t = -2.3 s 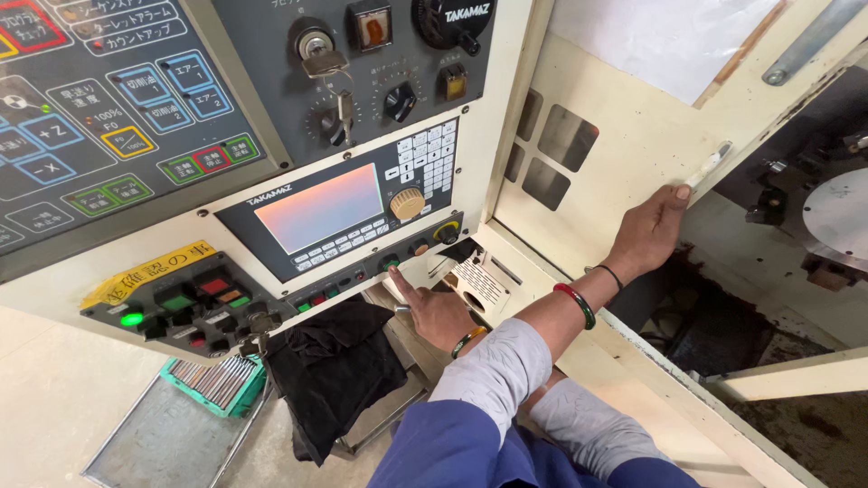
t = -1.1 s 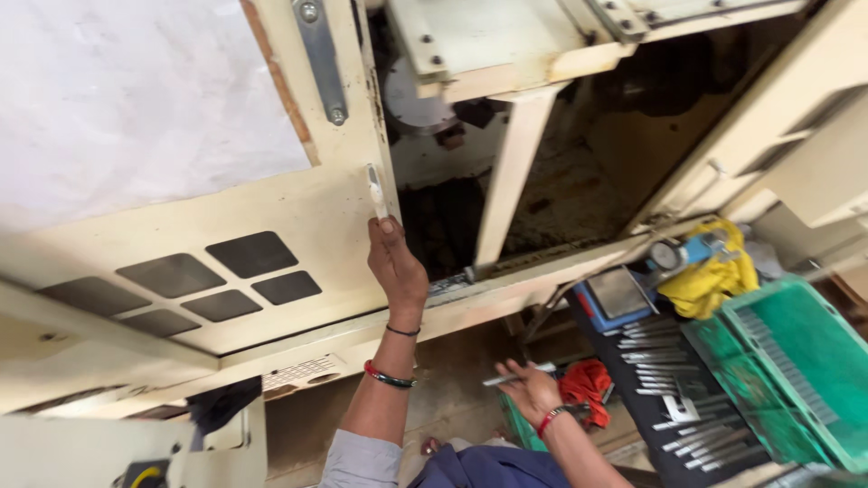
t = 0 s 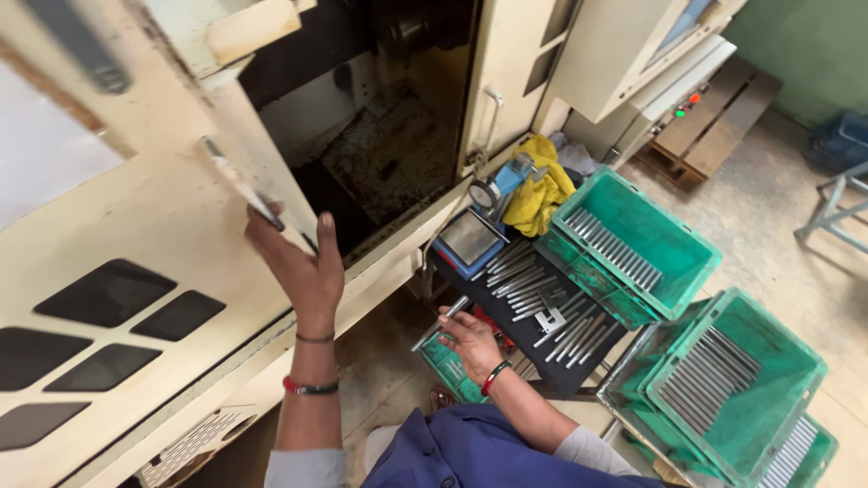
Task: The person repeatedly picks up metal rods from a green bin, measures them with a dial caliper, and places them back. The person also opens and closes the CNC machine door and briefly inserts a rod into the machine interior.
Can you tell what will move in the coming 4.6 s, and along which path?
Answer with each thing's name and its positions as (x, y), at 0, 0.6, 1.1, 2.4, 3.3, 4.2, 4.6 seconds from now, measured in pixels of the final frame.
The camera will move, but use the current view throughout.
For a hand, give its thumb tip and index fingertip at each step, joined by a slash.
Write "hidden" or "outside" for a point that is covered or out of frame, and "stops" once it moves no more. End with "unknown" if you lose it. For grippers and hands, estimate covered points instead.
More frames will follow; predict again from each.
cream sliding machine door with six windows: (95, 224) outside stops
steel rod: (441, 324) (409, 354) (412, 344) (416, 344) (444, 334) (348, 310) (361, 318)
flat metal snap gauge: (549, 320) (549, 320) (547, 330) (545, 328) (476, 351) (367, 329) (390, 324)
left hand: (330, 217)/(262, 198) (413, 371)/(408, 349) (415, 364)/(417, 346) (417, 363)/(419, 348) (446, 341)/(453, 348) (375, 313)/(365, 303) (369, 336)/(357, 307)
right hand: (445, 319)/(441, 311) (453, 335)/(449, 331) (538, 315)/(562, 300) (540, 335)/(555, 313) (476, 349)/(468, 336) (419, 290)/(415, 309) (401, 299)/(396, 315)

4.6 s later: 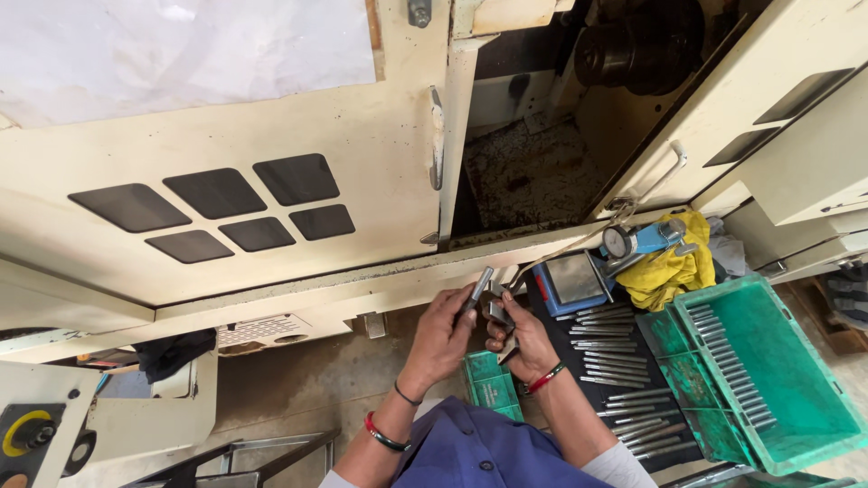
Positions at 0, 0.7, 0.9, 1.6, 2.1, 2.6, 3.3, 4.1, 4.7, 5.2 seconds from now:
steel rod: (476, 293) (494, 325) (495, 328) (492, 334) (500, 373) (498, 396) (459, 346) (456, 319) (486, 318) (500, 324)
flat metal snap gauge: (498, 312) (497, 330) (495, 334) (492, 337) (493, 369) (497, 368) (487, 348) (492, 333) stops
left hand: (476, 312)/(476, 282) (483, 339)/(478, 315) (483, 345)/(481, 319) (475, 342)/(476, 332) (517, 396)/(484, 387) (511, 390)/(496, 402) (473, 355)/(464, 358) (477, 335)/(472, 332) (474, 333)/(473, 312) (475, 337)/(481, 318)
right hand: (508, 296)/(496, 308) (506, 305)/(495, 326) (504, 308)/(494, 332) (494, 311)/(490, 337) (492, 340)/(490, 372) (486, 339)/(493, 361) (538, 314)/(530, 317) (506, 307)/(486, 325) (511, 303)/(496, 323) (515, 303)/(492, 316)

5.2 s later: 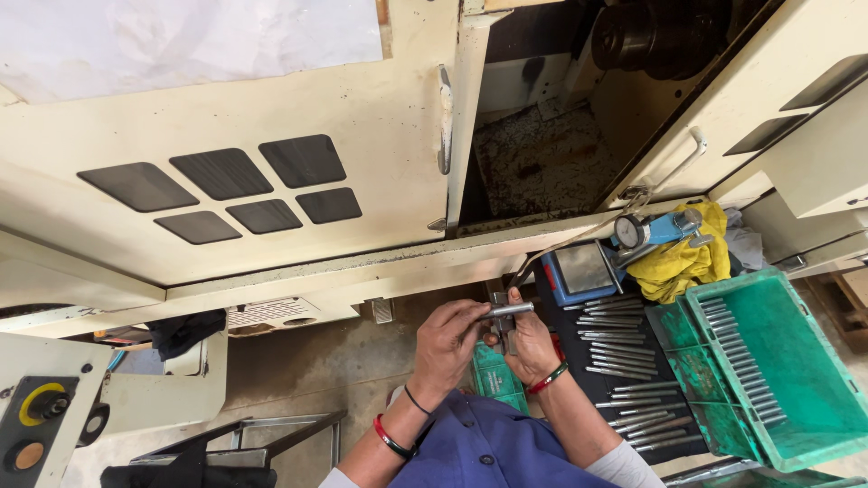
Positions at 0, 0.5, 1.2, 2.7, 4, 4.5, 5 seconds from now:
steel rod: (503, 312) (511, 333) (540, 372) (581, 281) (607, 265) stops
flat metal snap gauge: (502, 320) (506, 331) (536, 377) (668, 373) stops
left hand: (478, 324)/(485, 305) (492, 340)/(494, 323) (536, 374)/(524, 368) (565, 289)/(579, 277) (577, 279)/(575, 280) (582, 272)/(582, 274) (582, 273)/(581, 275)
right hand: (519, 291)/(496, 304) (514, 295)/(501, 318) (534, 345)/(516, 368) (572, 291)/(577, 286) (588, 276)/(593, 271) stops

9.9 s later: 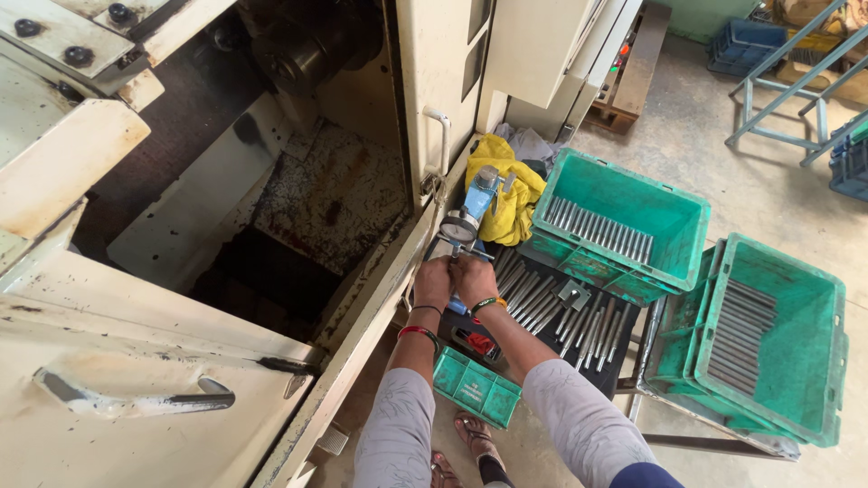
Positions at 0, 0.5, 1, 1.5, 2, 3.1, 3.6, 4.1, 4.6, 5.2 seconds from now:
steel rod: (468, 251) (467, 249) (466, 249) (466, 249) (465, 247) (474, 257) (598, 201) (580, 211) (569, 218) hidden
left hand: (449, 268)/(451, 263) (450, 267)/(451, 263) (452, 266)/(451, 266) (451, 264)/(450, 264) (449, 264)/(450, 263) (464, 286)/(464, 283) (572, 213)/(576, 214) (560, 208)/(566, 204) (561, 209)/(569, 204) (543, 257)/(547, 251)
right hand: (452, 265)/(455, 262) (452, 264)/(455, 264) (452, 264)/(457, 265) (451, 263)/(456, 264) (452, 263)/(455, 263) (467, 274)/(474, 278) (582, 210)/(587, 206) (563, 226)/(578, 228) (571, 212)/(570, 215) (584, 250)/(586, 254)

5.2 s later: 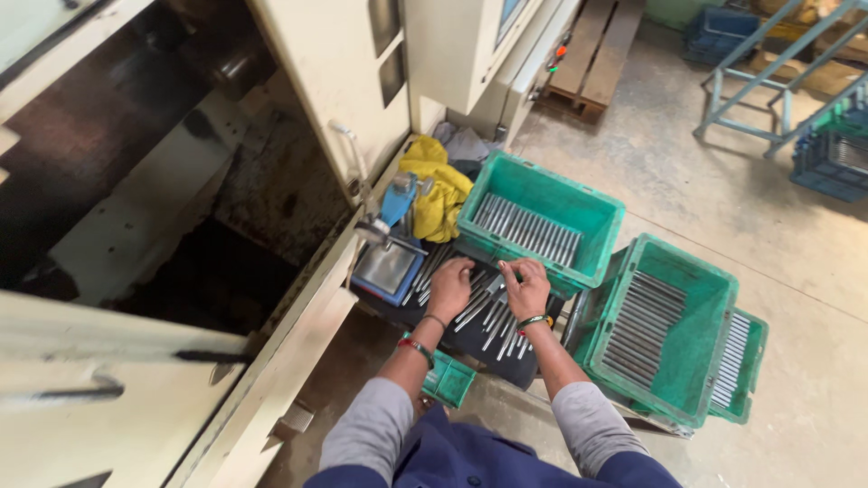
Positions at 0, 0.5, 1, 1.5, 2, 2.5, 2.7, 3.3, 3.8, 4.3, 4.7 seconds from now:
steel rod: hidden hidden (455, 308) (380, 414) hidden hidden hidden hidden hidden hidden hidden
left hand: (465, 270)/(470, 264) (413, 358)/(414, 353) (380, 397)/(382, 391) (324, 394)/(332, 389) outside (50, 397)/(31, 395) (52, 395)/(32, 393) (74, 393)/(56, 388) stops
right hand: (502, 265)/(506, 268) (445, 289)/(459, 300) (444, 285)/(443, 294) (353, 388)/(350, 400) (111, 458)/(75, 440) (140, 376)/(140, 375) (146, 365)/(147, 372) (163, 365)/(157, 358) (170, 354)/(159, 352) (149, 372)/(144, 368) (128, 394)/(127, 380)

